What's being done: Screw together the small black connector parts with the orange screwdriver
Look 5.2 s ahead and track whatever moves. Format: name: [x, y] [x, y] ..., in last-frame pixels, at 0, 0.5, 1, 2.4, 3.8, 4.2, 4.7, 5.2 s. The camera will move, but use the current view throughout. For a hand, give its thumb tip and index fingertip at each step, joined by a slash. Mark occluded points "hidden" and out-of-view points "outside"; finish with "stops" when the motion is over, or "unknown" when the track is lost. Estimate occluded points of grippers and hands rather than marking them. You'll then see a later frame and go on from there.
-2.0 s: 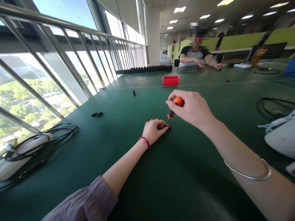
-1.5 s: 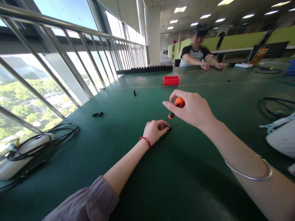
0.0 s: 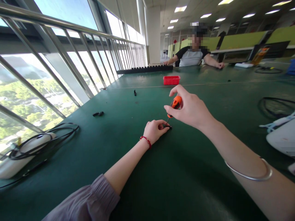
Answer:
orange and black screwdriver: [172, 110] [179, 111] [179, 111] [180, 110] [179, 111] [179, 111] [178, 111] [180, 111]
right hand: [165, 107]/[170, 100] [175, 102]/[179, 107] [175, 103]/[179, 108] [179, 99]/[179, 103] [175, 103]/[176, 101] [175, 103]/[177, 106] [174, 104]/[176, 102] [178, 102]/[178, 105]

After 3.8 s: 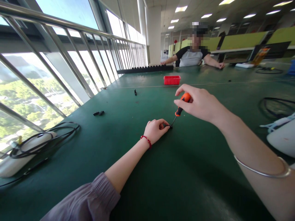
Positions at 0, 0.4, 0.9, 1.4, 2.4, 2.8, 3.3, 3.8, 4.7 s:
orange and black screwdriver: [180, 109] [181, 110] [179, 109] [182, 110] [181, 109] [181, 110] [182, 111] [186, 108] [174, 123]
right hand: [177, 101]/[177, 100] [176, 101]/[178, 104] [176, 103]/[178, 100] [179, 101]/[180, 103] [177, 103]/[179, 100] [177, 101]/[178, 101] [179, 100]/[177, 98] [187, 97]/[185, 103] [174, 129]/[172, 127]

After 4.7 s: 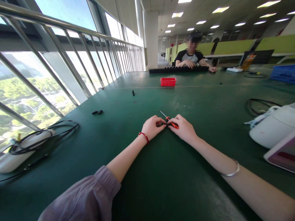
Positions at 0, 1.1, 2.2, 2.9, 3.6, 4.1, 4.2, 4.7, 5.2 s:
orange and black screwdriver: [170, 121] [171, 120] [177, 124] [177, 125] [176, 125] [176, 125] [175, 120] [179, 119] [175, 118]
small black connector: [163, 123] [161, 123] [157, 122] stops
left hand: [165, 126]/[166, 124] [164, 124]/[165, 123] [157, 123]/[158, 124] [157, 123]/[158, 124] [157, 123]/[158, 124] [157, 123]/[158, 124] [157, 123]/[158, 124] [158, 122]/[159, 122] [159, 121]/[159, 121]
right hand: [170, 126]/[168, 125] [171, 127]/[169, 123] [175, 124]/[177, 126] [175, 124]/[177, 127] [175, 125]/[180, 116] [174, 124]/[178, 117] [175, 125]/[180, 115] [178, 119]/[177, 120] [173, 124]/[171, 121]

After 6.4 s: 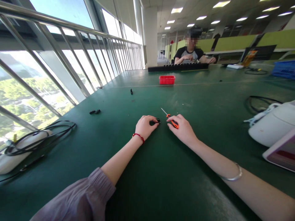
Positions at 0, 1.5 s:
small black connector: [155, 122] [94, 126]
left hand: [158, 124]/[158, 124] [95, 127]/[94, 125]

